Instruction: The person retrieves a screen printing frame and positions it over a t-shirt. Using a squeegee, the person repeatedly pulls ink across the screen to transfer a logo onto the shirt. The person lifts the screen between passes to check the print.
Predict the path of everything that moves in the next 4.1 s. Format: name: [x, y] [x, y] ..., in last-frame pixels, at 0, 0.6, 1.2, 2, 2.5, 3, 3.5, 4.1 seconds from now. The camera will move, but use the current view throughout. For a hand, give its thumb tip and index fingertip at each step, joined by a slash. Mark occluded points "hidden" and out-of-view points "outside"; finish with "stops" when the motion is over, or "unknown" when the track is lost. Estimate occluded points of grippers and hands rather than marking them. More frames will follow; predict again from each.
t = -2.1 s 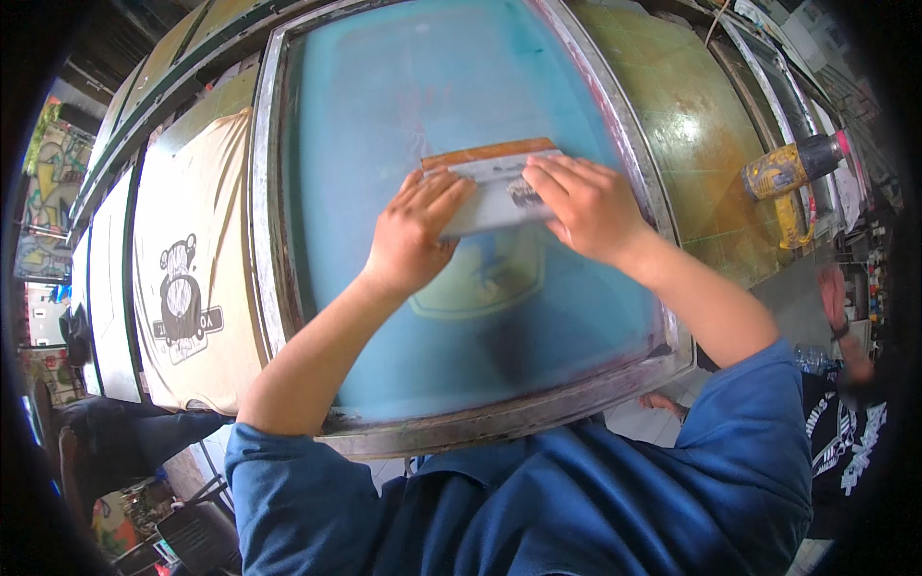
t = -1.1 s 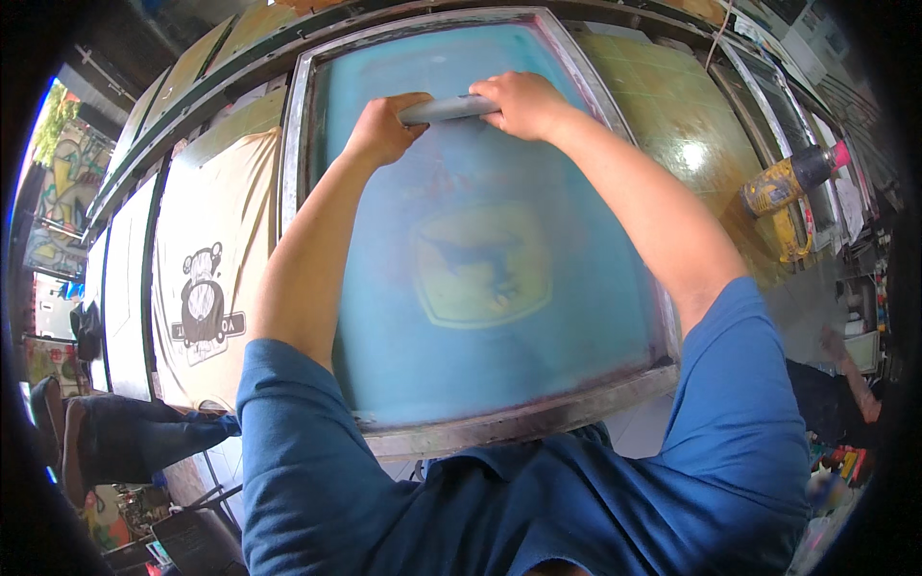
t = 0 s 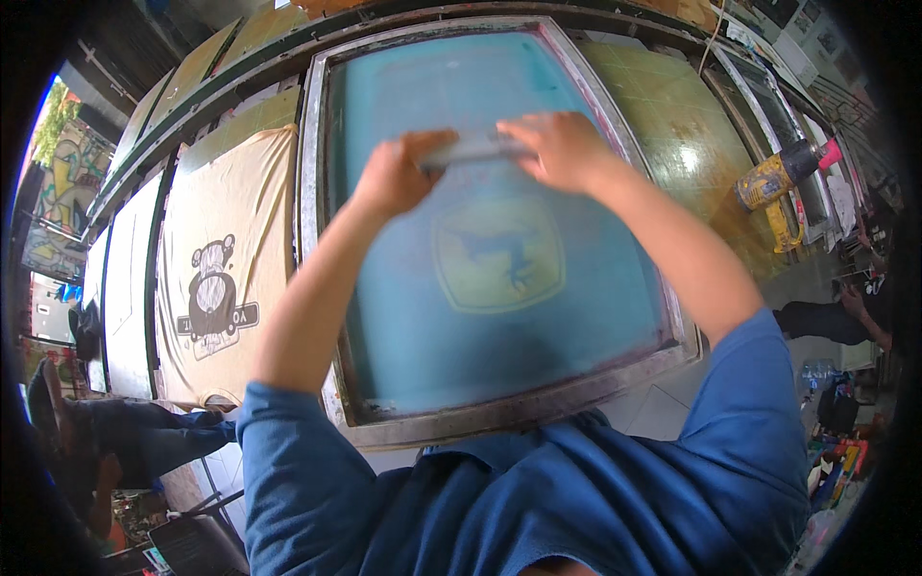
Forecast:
metal screen printing frame with teal mesh: [480, 202] [480, 202] [480, 202] [480, 203] [480, 208] [481, 240] [685, 404] [712, 512]
aluminum squeegee with orange blade: [473, 148] [477, 182] [483, 193] [643, 176] [652, 174] [729, 279] [738, 499] outside
left hand: [435, 175]/[451, 138] [447, 213]/[459, 174] [450, 225]/[449, 169] [331, 271]/[314, 276] [334, 268]/[318, 275] [278, 328]/[270, 323] [450, 434]/[433, 406] [589, 494]/[604, 456]
right hand: [522, 164]/[505, 133] [527, 200]/[510, 167] [535, 216]/[527, 181] [669, 185]/[649, 185] [676, 187]/[660, 186] [741, 321]/[732, 292] [713, 529]/[726, 508] outside

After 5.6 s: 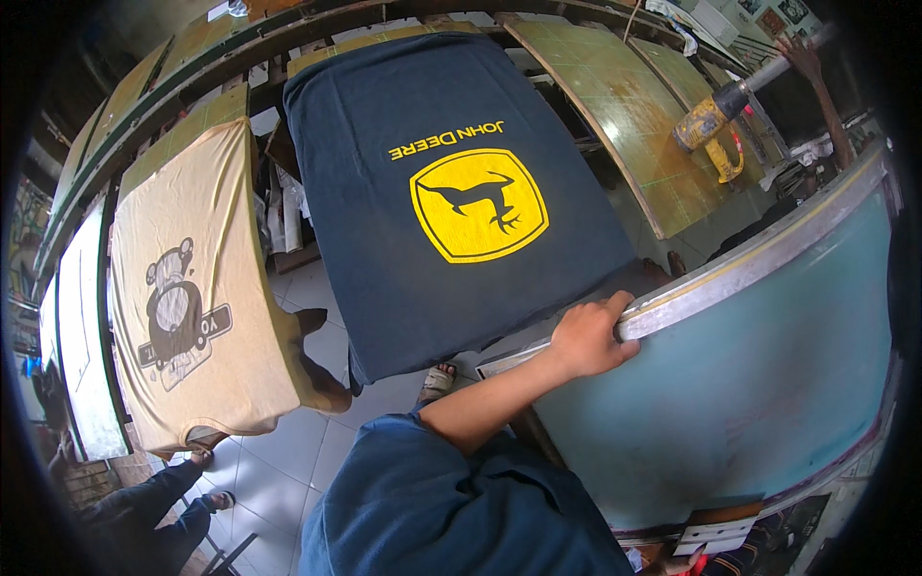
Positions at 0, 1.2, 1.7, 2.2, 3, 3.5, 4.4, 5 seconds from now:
metal screen printing frame with teal mesh: [735, 382] [736, 371] [671, 307] [494, 276] [495, 250] [490, 244] [485, 243] [457, 171]
aluminum squeegee with orange blade: [717, 530] [732, 510] [770, 387] [678, 204] [633, 180] [628, 186] [626, 187] [593, 118]
left hand: [632, 344]/[627, 300] [613, 383]/[605, 337] [489, 425]/[458, 399] [304, 364]/[286, 378] [337, 354]/[321, 381] [331, 354]/[313, 377] [324, 351]/[304, 367] [289, 250]/[262, 265]
right hand: [701, 546]/[708, 531] [717, 530]/[723, 516] [768, 422]/[766, 399] [706, 223]/[684, 215] [657, 187]/[636, 187] [652, 193]/[634, 196] [650, 196]/[635, 200] [614, 121]/[599, 124]

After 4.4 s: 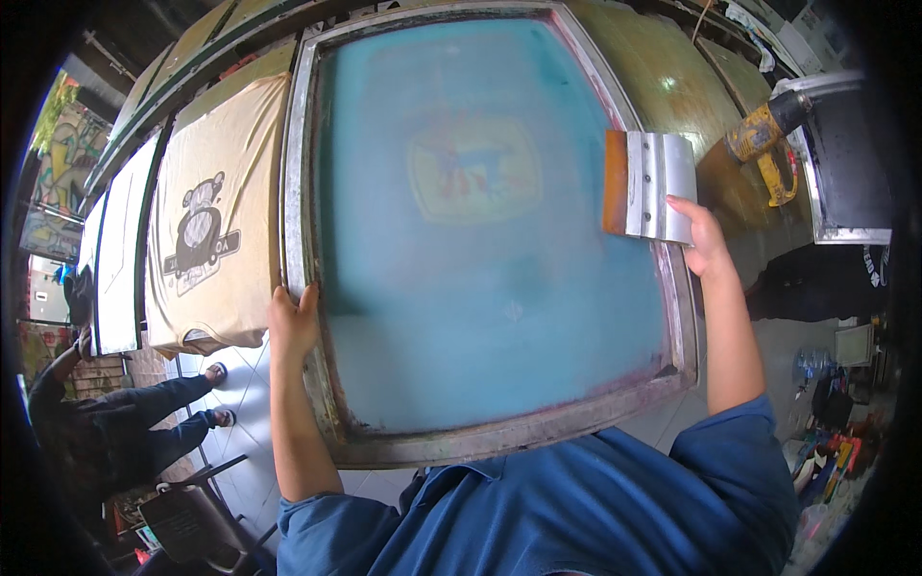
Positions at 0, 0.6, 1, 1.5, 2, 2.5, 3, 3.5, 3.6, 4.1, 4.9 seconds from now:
metal screen printing frame with teal mesh: [475, 213] [465, 144] [464, 146] [458, 152] [467, 161] [464, 158] [469, 147] [468, 144] [466, 144] [462, 133] [462, 133]
aluminum squeegee with orange blade: [648, 184] [624, 105] [618, 107] [614, 107] [626, 113] [624, 113] [625, 105] [624, 106] [624, 99] [512, 226] [496, 230]
left hand: [311, 286]/[295, 298] [301, 194]/[279, 204] [308, 192]/[284, 210] [304, 195]/[285, 210] [305, 203]/[290, 224] [301, 201]/[284, 217] [304, 196]/[276, 196] [311, 190]/[281, 199] [316, 188]/[276, 189] [486, 295]/[483, 186] [465, 263]/[477, 217]
right hand: [672, 198]/[658, 200] [644, 111]/[632, 114] [637, 111]/[628, 115] [633, 112]/[624, 115] [647, 120]/[639, 124] [645, 120]/[638, 123] [636, 120]/[637, 119] [634, 125]/[633, 118] [633, 123]/[634, 114] [565, 240]/[543, 216] [552, 236]/[523, 211]

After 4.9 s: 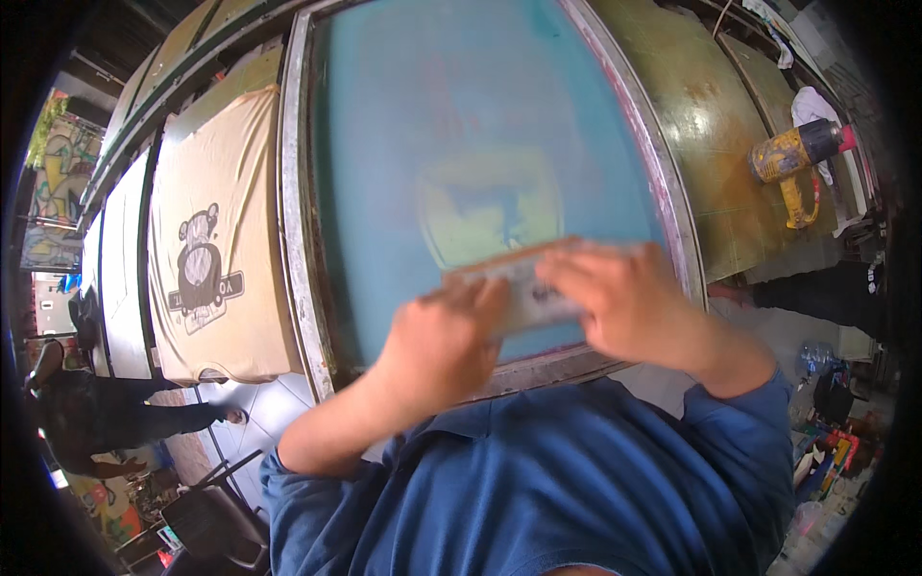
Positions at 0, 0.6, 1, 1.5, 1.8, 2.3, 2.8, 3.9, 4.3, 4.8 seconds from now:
aluminum squeegee with orange blade: [519, 288] [490, 109] [499, 223] [526, 321] [512, 188] [459, 118] [471, 282] [423, 142] [454, 267] [477, 318]
left hand: [486, 323]/[499, 276] [454, 127]/[468, 97] [468, 262]/[479, 225] [496, 366]/[508, 326] [465, 223]/[480, 174] [434, 150]/[441, 115] [427, 339]/[442, 284] [390, 173]/[402, 137] [415, 321]/[429, 273] [444, 372]/[457, 326]
right hand: [576, 294]/[548, 267] [532, 113]/[500, 90] [561, 237]/[526, 208] [565, 341]/[559, 317] [566, 193]/[522, 166] [509, 129]/[476, 105] [515, 304]/[496, 271] [470, 152]/[438, 131] [499, 282]/[476, 262] [514, 340]/[502, 316]

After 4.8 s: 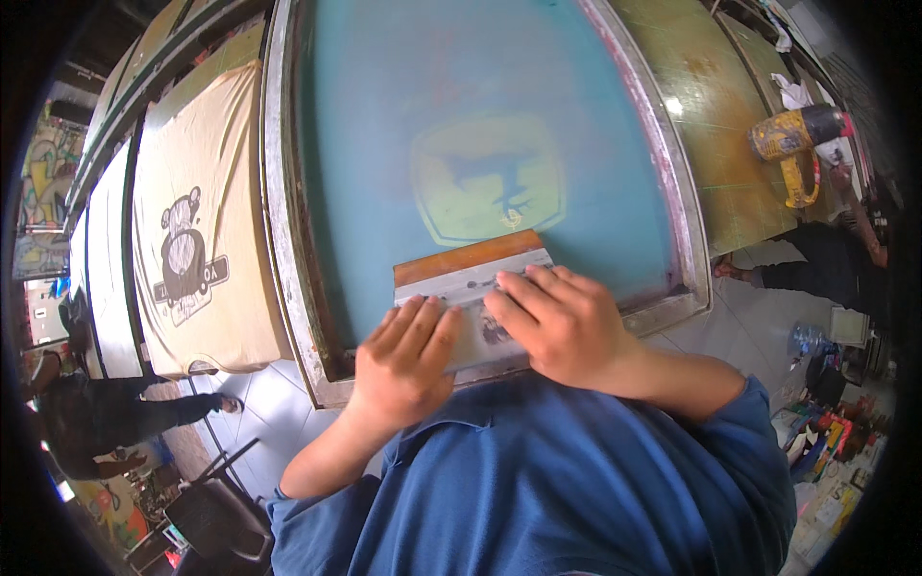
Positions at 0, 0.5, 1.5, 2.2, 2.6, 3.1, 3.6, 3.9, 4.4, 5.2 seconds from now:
aluminum squeegee with orange blade: [475, 298] [515, 66] [547, 98] [596, 211] [517, 76] [570, 265] [605, 205] [696, 128] [671, 125] [663, 125]
left hand: [441, 357]/[454, 308] [482, 86]/[499, 53] [495, 120]/[513, 83] [540, 243]/[564, 197] [490, 99]/[500, 71] [550, 312]/[558, 276] [580, 272]/[566, 172] [287, 214]/[239, 219] [300, 219]/[289, 237] [303, 224]/[287, 236]
right hand: [516, 321]/[502, 295] [566, 75]/[531, 49] [594, 113]/[557, 73] [632, 226]/[599, 192] [565, 91]/[536, 64] [615, 299]/[600, 261] [639, 243]/[635, 203] [718, 155]/[697, 132] [694, 145]/[673, 131] [681, 142]/[663, 136]

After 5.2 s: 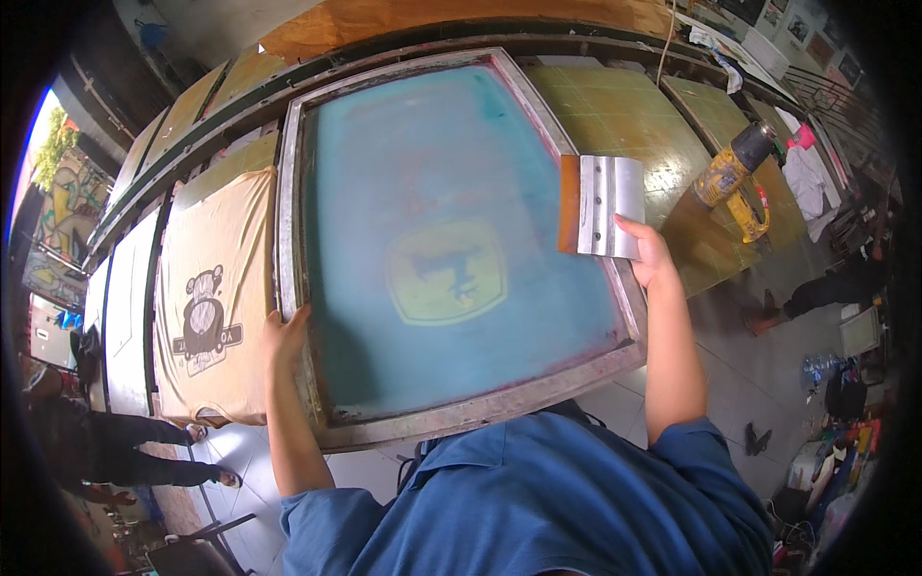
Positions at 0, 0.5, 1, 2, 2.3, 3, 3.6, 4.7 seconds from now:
metal screen printing frame with teal mesh: [439, 228] [429, 235] [437, 318] [656, 516] [651, 553] [655, 549] [654, 540] [624, 538]
aluminum squeegee with orange blade: [602, 206] [616, 207] [699, 343] outside outside outside outside outside
left hand: [308, 306]/[295, 315] [306, 311]/[289, 315] [280, 400]/[269, 390] [489, 449]/[502, 412] [513, 455]/[533, 421] [509, 456]/[527, 423] [497, 448]/[513, 410] [464, 471]/[473, 433]
right hand: [618, 217]/[606, 215] [632, 226]/[625, 220] [694, 391]/[709, 347] outside outside outside outside outside

